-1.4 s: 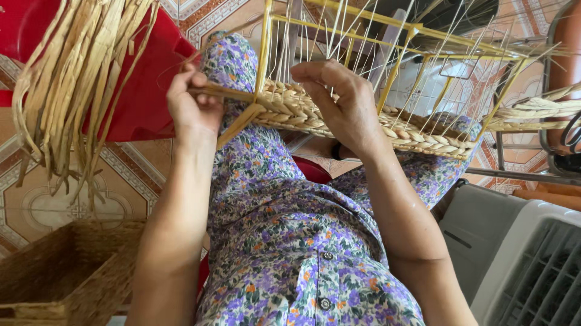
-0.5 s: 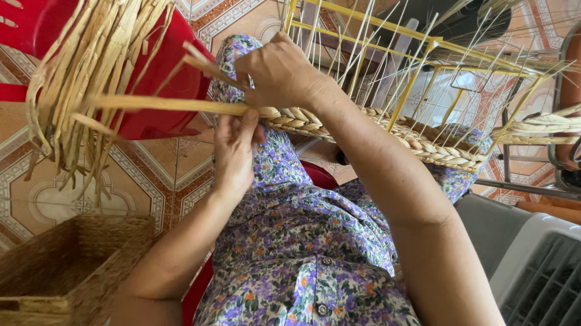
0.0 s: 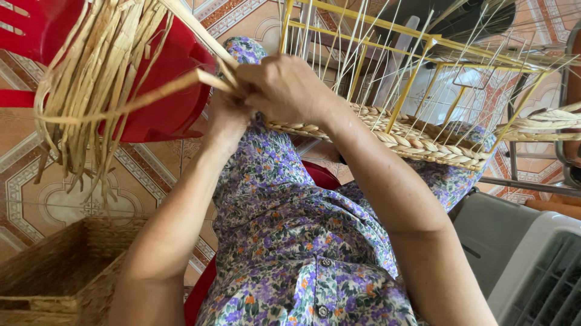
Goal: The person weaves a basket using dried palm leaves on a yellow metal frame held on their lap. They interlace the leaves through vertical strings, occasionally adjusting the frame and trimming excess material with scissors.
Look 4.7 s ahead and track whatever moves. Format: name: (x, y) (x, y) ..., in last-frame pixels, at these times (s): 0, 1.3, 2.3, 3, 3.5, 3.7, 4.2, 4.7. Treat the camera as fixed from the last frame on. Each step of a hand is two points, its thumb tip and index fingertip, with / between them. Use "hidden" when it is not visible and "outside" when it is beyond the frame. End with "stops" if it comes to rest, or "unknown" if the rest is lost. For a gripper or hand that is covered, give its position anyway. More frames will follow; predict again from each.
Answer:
yellow metal basket frame with woven base: (404, 98) (401, 101) (400, 102) (405, 106) stops
long dried palm leaf strand: (195, 29) (270, 42) (356, 95) (376, 209) (313, 261) (322, 237) (329, 234) (394, 98)
short dried palm leaf strand: (186, 81) (216, 97) (158, 143) (296, 175) (303, 160) (314, 159) (309, 126) (323, 157)
left hand: (259, 101)/(257, 91) (277, 115)/(280, 104) (277, 105)/(277, 96) (285, 104)/(284, 98) (284, 102)/(281, 102) (295, 111)/(287, 106) (286, 98)/(292, 100) (297, 105)/(294, 105)
right hand: (247, 93)/(249, 89) (284, 87)/(288, 80) (366, 186)/(360, 187) (337, 137)/(326, 126) (285, 133)/(286, 127) (297, 137)/(296, 124) (314, 152)/(317, 134) (332, 112)/(323, 106)

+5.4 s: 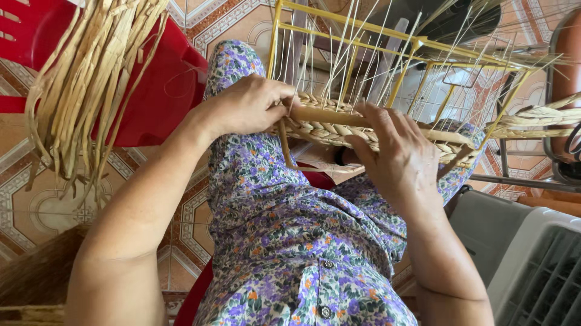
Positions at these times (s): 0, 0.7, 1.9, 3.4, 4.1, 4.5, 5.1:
long dried palm leaf strand: (399, 129) (395, 161) (321, 127) (332, 131) (382, 149) (370, 161) (416, 143)
short dried palm leaf strand: (287, 156) (295, 138) (326, 108) hidden hidden (342, 184) (346, 187)
left hand: (291, 111)/(297, 109) (297, 92)/(290, 76) (296, 109)/(295, 102) (314, 117)/(315, 117) (311, 106)/(311, 104) (317, 112)/(314, 109) (323, 116)/(319, 117)
right hand: (350, 135)/(362, 108) (309, 159)/(337, 129) (325, 96)/(338, 75) (344, 141)/(345, 130) (333, 123)/(351, 118) (337, 123)/(336, 117) (384, 138)/(390, 112)

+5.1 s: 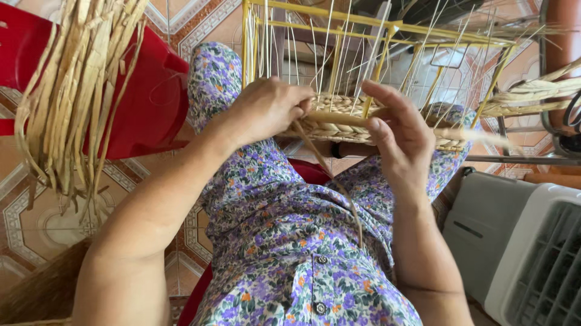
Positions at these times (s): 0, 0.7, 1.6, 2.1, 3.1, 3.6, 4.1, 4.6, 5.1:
yellow metal basket frame with woven base: (368, 86) (366, 82) (370, 81) (371, 85) (357, 79) (354, 79) (360, 82) stops
long dried palm leaf strand: (399, 128) (386, 128) (341, 146) (366, 191) (341, 173) (341, 173) (341, 173) (341, 173) (357, 193)
short dried palm leaf strand: (334, 179) (344, 199) (375, 61) (345, 127) (356, 128) (333, 122) (307, 112) (334, 120) hidden
dried palm leaf strand with tapered tip: hidden hidden hidden hidden (84, 77) (94, 56) (320, 119) (498, 228) (381, 136)
left hand: (304, 109)/(301, 111) (301, 102)/(297, 94) (306, 102)/(308, 103) (319, 103)/(326, 108) (87, 81)/(71, 75) (88, 79)/(108, 83) (309, 204)/(305, 202) (299, 155)/(303, 143) (307, 112)/(306, 104)
right hand: (363, 125)/(367, 98) (302, 140)/(316, 124) (335, 104)/(334, 103) (352, 127)/(362, 122) (379, 138)/(377, 133) (348, 128)/(344, 115) (321, 119)/(307, 88) (536, 173)/(577, 162) (396, 147)/(403, 133)

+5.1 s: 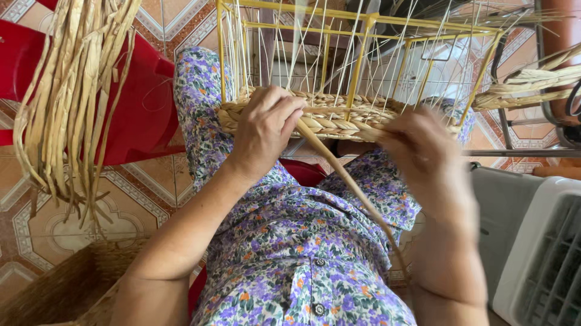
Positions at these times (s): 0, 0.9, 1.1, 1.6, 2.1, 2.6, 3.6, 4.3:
long dried palm leaf strand: (356, 192) (350, 208) (319, 154) (365, 56) (427, 106) (344, 156) (411, 74) (362, 124)
dried palm leaf strand with tapered tip: (377, 134) (400, 139) (398, 139) (404, 153) (344, 150) (416, 129) (435, 216) (371, 160)
left hand: (301, 111)/(299, 104) (298, 112)/(291, 107) (301, 108)/(299, 103) (305, 108)/(299, 106) (314, 111)/(312, 115) (307, 106)/(309, 95) (322, 107)/(321, 104) (327, 101)/(325, 93)
right hand: (392, 144)/(399, 130) (304, 125)/(316, 114) (321, 163)/(329, 146) (333, 112)/(332, 106) (340, 125)/(346, 108) (341, 147)/(358, 125) (379, 110)/(371, 110) (372, 129)/(376, 120)

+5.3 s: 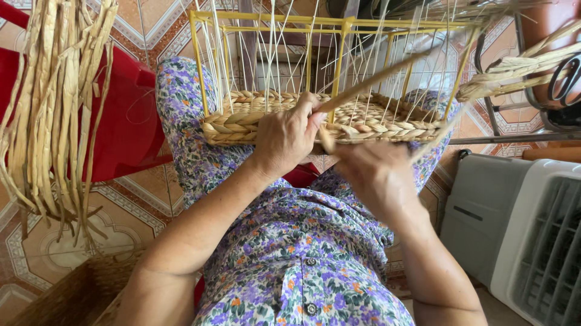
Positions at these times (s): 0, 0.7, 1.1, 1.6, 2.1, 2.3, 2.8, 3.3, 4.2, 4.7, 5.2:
yellow metal basket frame with woven base: (332, 81) (336, 84) (334, 87) (330, 87) (327, 89) (320, 85) (322, 87) (325, 88) (330, 85) (324, 84) (326, 86)
long dried palm leaf strand: (327, 140) (360, 179) (360, 181) (354, 182) (351, 183) (347, 181) (345, 184) (387, 113) (374, 110) (496, 174) (406, 136)
dried palm leaf strand with tapered tip: (390, 71) (335, 36) (348, 60) (354, 74) (446, 177) (448, 151) (439, 137) (456, 160) (420, 117) (425, 199) (401, 175)
left hand: (323, 112)/(314, 111) (322, 111)/(319, 116) (317, 113)/(323, 110) (301, 148)/(308, 121) (295, 131)/(317, 114) (300, 142)/(317, 118) (323, 136)/(330, 123) (335, 114)/(335, 110) (333, 127)/(337, 115) (338, 115)/(345, 109) (341, 115)/(345, 116)
right hand: (341, 160)/(341, 150) (345, 90)/(347, 71) (358, 93)/(354, 86) (378, 109)/(374, 107) (393, 158)/(401, 168) (396, 150)/(388, 139) (340, 176)/(335, 168) (363, 155)/(366, 138) (350, 110)/(350, 94) (404, 143)/(395, 140) (373, 140)/(374, 124)

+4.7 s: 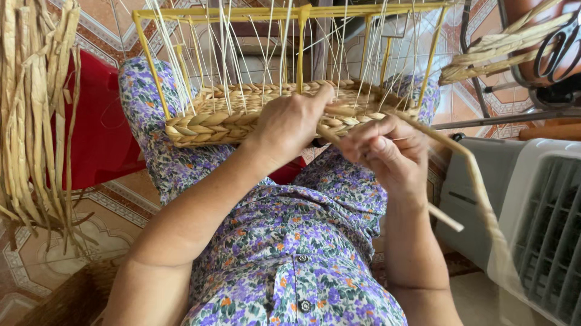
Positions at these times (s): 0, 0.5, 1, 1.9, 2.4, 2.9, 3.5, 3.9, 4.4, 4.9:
long dried palm leaf strand: (468, 156) (381, 123) (373, 150) (361, 158) (357, 150) (352, 143) hidden hidden hidden hidden
dried palm leaf strand with tapered tip: (399, 186) (380, 163) (431, 88) (431, 132) (453, 129) (452, 125) (281, 91) (452, 176) (385, 169) (420, 160)
left hand: (315, 106)/(322, 100) (315, 106)/(320, 107) (328, 111)/(326, 109) (323, 100)/(325, 96) (347, 115)/(341, 117) (335, 114)/(338, 115) (342, 107)/(335, 115) (350, 116)/(347, 120) (347, 106)/(349, 109) (350, 107)/(347, 105)
right hand: (375, 131)/(367, 128) (349, 130)/(347, 114) (353, 109)/(345, 93) (378, 121)/(390, 115) (373, 123)/(372, 110) (379, 107)/(382, 85) (386, 127)/(366, 122) (373, 142)/(370, 122) (378, 130)/(384, 128) (368, 147)/(377, 138)

